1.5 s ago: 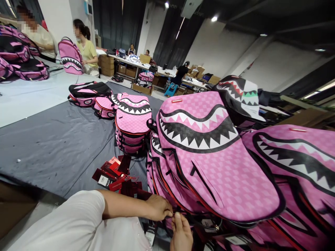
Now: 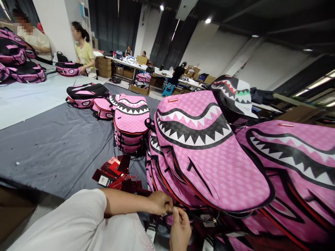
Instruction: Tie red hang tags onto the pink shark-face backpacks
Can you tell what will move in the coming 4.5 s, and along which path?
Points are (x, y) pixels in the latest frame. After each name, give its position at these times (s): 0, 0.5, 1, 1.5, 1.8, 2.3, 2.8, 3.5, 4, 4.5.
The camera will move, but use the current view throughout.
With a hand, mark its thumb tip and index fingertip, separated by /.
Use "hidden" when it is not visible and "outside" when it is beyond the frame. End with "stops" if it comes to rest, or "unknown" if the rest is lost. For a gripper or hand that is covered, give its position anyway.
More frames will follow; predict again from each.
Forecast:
red hang tag with barcode label: hidden hidden hidden hidden hidden hidden hidden hidden (121, 160) (131, 174)
left hand: (171, 211)/(172, 211) (171, 211)/(172, 210) (172, 211)/(172, 210) (173, 210)/(172, 209) (173, 210)/(173, 210) (171, 209)/(172, 208) (149, 192)/(152, 192) unknown
right hand: (176, 208)/(175, 209) (176, 208)/(176, 209) (176, 208)/(176, 209) (176, 207)/(177, 209) (177, 208)/(177, 209) (175, 206)/(176, 209) (175, 211)/(177, 212) (129, 175)/(128, 175) (131, 174)/(129, 177) (144, 184)/(142, 179)

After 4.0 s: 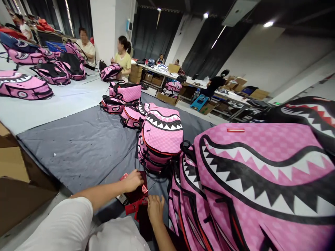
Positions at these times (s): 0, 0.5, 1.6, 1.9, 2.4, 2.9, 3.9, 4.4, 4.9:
red hang tag with barcode label: (142, 178) (157, 210) hidden hidden hidden hidden outside outside outside
left hand: (140, 183)/(138, 183) (164, 197)/(166, 197) outside outside outside/(209, 248) outside outside outside outside
right hand: (151, 200)/(148, 202) (171, 229)/(168, 218) outside outside outside outside unknown

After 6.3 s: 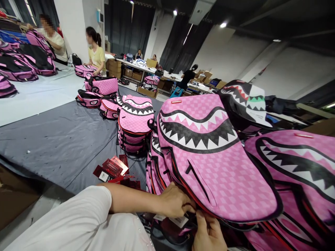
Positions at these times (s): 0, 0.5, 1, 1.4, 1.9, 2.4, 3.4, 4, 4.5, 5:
red hang tag with barcode label: (178, 222) (179, 220) (183, 219) (181, 221) hidden hidden (175, 231) (179, 231) (178, 232) (168, 226)
left hand: (194, 211)/(193, 211) (191, 212)/(192, 212) (191, 215)/(191, 214) (189, 213)/(188, 210) (188, 212)/(187, 213) (189, 213)/(188, 213) (188, 211)/(183, 207) (190, 210)/(190, 208) (189, 211)/(187, 206) (193, 215)/(192, 213)
right hand: (198, 212)/(199, 212) (197, 211)/(197, 212) (195, 211)/(195, 211) (194, 211)/(193, 212) (196, 212)/(194, 218) (196, 214)/(193, 217) (190, 209)/(191, 209) (192, 209)/(192, 211) (192, 209)/(191, 211) (198, 215)/(199, 217)

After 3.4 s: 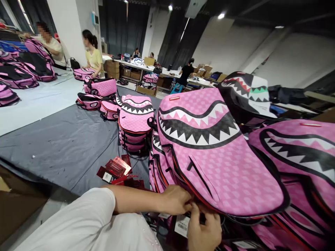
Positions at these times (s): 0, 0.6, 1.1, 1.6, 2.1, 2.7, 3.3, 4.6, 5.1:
red hang tag with barcode label: (180, 229) (184, 229) (184, 230) (173, 224) (189, 222) (179, 231) (170, 220) (186, 218) hidden
left hand: (193, 208)/(187, 205) (194, 207)/(194, 206) (194, 208)/(191, 204) (197, 212)/(196, 211) (198, 212)/(195, 209) (194, 208)/(194, 207) (191, 205)/(192, 210) stops
right hand: (194, 206)/(195, 207) (196, 207)/(196, 208) (196, 206)/(196, 209) (202, 212)/(204, 214) (201, 210)/(202, 214) (197, 206)/(199, 208) (199, 206)/(196, 206) stops

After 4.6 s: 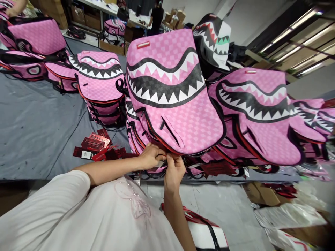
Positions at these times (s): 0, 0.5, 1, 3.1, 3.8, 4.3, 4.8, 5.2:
red hang tag with barcode label: (160, 165) hidden hidden hidden (135, 159) stops
bunch of red hang tags: (95, 146) (95, 146) (95, 146) (95, 146) (94, 144) (68, 136) (56, 133) (48, 131)
stack of pink shark-face backpacks: (102, 86) (102, 86) (102, 86) (102, 86) (102, 86) (102, 86) (99, 82) (94, 97)
left hand: (166, 158)/(166, 159) (166, 158)/(166, 158) (166, 158)/(165, 156) (163, 158)/(164, 155) (113, 147)/(114, 145) (60, 121)/(65, 124) unknown
right hand: (168, 155)/(167, 154) (168, 155)/(168, 153) (168, 154)/(168, 154) (163, 153)/(165, 153) (155, 165)/(157, 163) (110, 142)/(111, 142) (100, 128)/(102, 125) (95, 148)/(98, 146)

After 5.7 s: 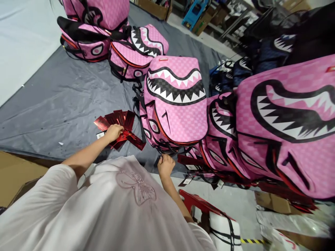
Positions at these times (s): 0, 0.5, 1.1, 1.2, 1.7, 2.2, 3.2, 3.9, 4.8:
red hang tag with barcode label: (136, 142) (135, 143) (139, 147) (133, 152) (137, 152) (139, 152) (149, 152) (149, 155) (147, 159)
left hand: (121, 132)/(123, 132) (120, 142)/(120, 143) (137, 146)/(138, 148) (141, 145)/(142, 146) (144, 145)/(145, 145) (150, 146)/(150, 147) (150, 147)/(151, 147) (152, 150)/(152, 152) (152, 153)/(152, 153)
right hand: (161, 158)/(161, 155) (127, 144)/(126, 135) (152, 152)/(153, 144) (154, 151)/(153, 146) (157, 151)/(155, 146) (158, 153)/(155, 152) (154, 154)/(156, 155) (156, 147)/(156, 150) unknown

